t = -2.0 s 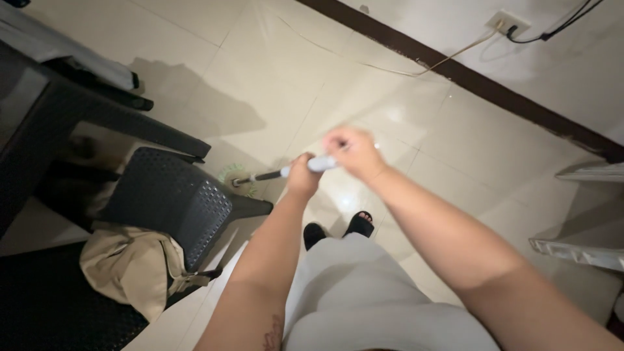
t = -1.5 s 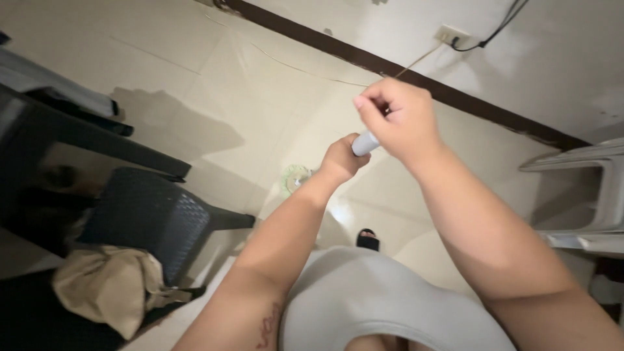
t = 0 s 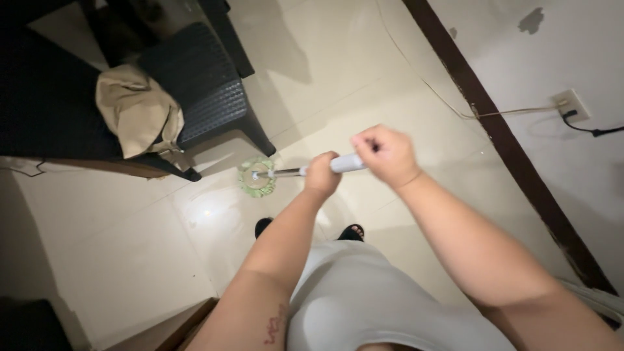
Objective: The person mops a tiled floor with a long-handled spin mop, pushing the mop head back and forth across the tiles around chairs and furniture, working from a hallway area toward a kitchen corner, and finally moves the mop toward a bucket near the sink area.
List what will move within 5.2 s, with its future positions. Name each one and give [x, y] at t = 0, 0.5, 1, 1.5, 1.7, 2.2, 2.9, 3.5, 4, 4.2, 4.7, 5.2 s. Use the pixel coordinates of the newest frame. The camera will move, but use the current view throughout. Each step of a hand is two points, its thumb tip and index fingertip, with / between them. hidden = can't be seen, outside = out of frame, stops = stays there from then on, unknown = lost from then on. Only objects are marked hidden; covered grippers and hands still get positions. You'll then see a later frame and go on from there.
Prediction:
spin mop with grey handle and green head: [301, 172] [198, 156] [226, 167] [271, 194] [245, 180] [199, 160] [271, 187] [217, 157] [233, 170] [228, 164] [243, 181] [315, 225]
left hand: [335, 167]/[338, 160] [239, 174]/[237, 164] [277, 187]/[273, 165] [322, 206]/[326, 198] [291, 196]/[296, 185] [241, 188]/[241, 173] [310, 205]/[319, 199] [228, 188]/[241, 177] [261, 206]/[269, 194] [256, 194]/[261, 185] [266, 214]/[273, 199] [358, 258]/[356, 239]
right hand: [355, 141]/[360, 141] [217, 174]/[221, 170] [264, 181]/[268, 174] [328, 196]/[336, 192] [296, 184]/[302, 177] [238, 184]/[242, 173] [314, 217]/[327, 210] [229, 218]/[237, 198] [245, 225]/[253, 209] [231, 219]/[240, 207] [256, 251]/[264, 227] [368, 296]/[366, 272]

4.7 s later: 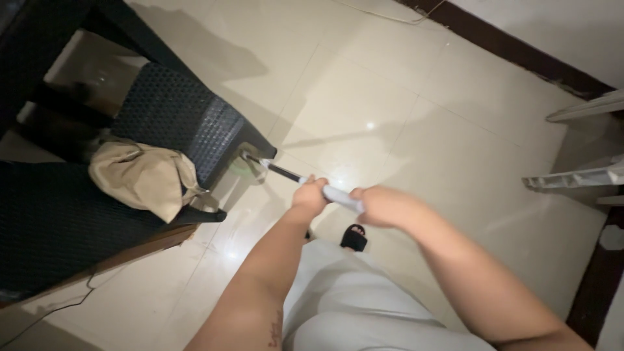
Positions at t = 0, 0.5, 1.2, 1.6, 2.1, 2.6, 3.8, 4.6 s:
spin mop with grey handle and green head: [299, 179] [394, 171] [347, 111] [303, 88] [266, 84] [375, 6] outside outside
left hand: [331, 198]/[327, 182] [440, 178]/[426, 165] [395, 122]/[384, 110] [349, 101]/[339, 92] [306, 97]/[294, 87] [415, 23]/[402, 14] outside outside
right hand: [363, 222]/[352, 201] [500, 184]/[478, 170] [424, 97]/[428, 91] [368, 70]/[371, 64] [320, 64]/[321, 58] outside outside outside

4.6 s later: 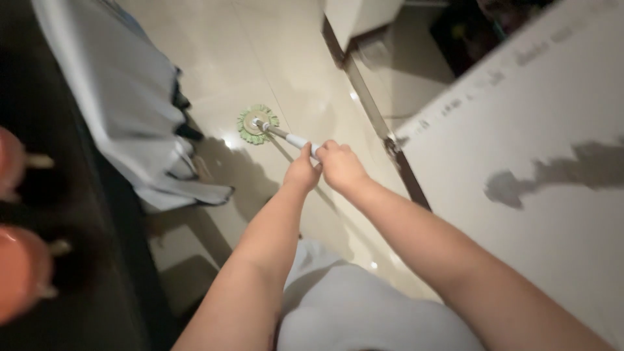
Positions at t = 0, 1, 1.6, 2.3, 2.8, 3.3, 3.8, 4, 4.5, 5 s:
spin mop with grey handle and green head: [290, 137] [237, 48] outside outside [131, 14] [107, 7] outside outside outside outside
left hand: [322, 164]/[307, 140] [270, 74]/[260, 58] [245, 16]/[237, 1] outside [169, 26]/[162, 23] [156, 24]/[147, 21] outside outside outside outside/[94, 2]
right hand: [326, 163]/[319, 156] [263, 59]/[259, 53] outside outside outside outside outside outside outside outside

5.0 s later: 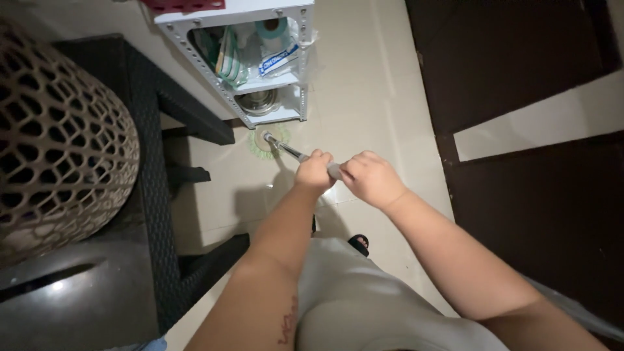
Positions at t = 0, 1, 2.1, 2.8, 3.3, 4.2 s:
spin mop with grey handle and green head: [301, 158] [279, 147] [230, 150] [252, 144] [230, 152] [283, 167]
left hand: [333, 170]/[331, 161] [317, 154]/[317, 148] [268, 147]/[266, 145] [304, 149]/[306, 135] [269, 161]/[273, 153] [329, 170]/[326, 164]
right hand: [341, 171]/[346, 171] [325, 165]/[323, 159] [270, 151]/[269, 148] [327, 125]/[324, 120] [287, 158]/[281, 152] [338, 165]/[332, 150]

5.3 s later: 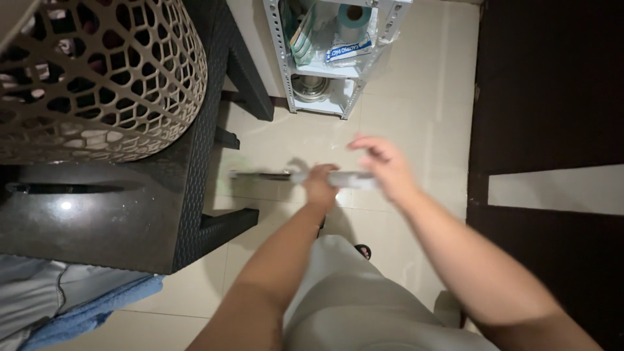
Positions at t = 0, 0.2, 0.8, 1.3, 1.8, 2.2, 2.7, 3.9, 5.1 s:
spin mop with grey handle and green head: [293, 177] [345, 166] [302, 178] [330, 188] [467, 200] [462, 193] [364, 161] [468, 202] [546, 79]
left hand: [338, 186]/[336, 170] [398, 171]/[401, 159] [352, 175]/[347, 166] [386, 193]/[380, 175] [540, 232]/[538, 211] [513, 219]/[516, 202] [391, 182]/[392, 177] [489, 237]/[500, 222] unknown
right hand: [361, 161]/[356, 148] [449, 139]/[445, 120] [367, 149]/[369, 136] [433, 161]/[432, 151] outside [599, 196]/[601, 196] [416, 185]/[417, 178] [579, 233]/[583, 230] outside

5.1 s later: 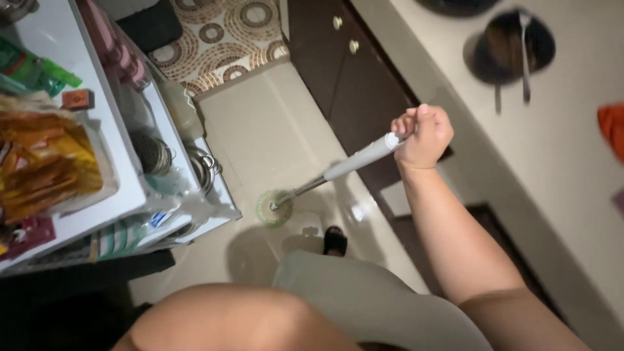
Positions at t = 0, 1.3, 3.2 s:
spin mop with grey handle and green head: [327, 176] outside outside
right hand: [422, 107]/[412, 115] outside unknown

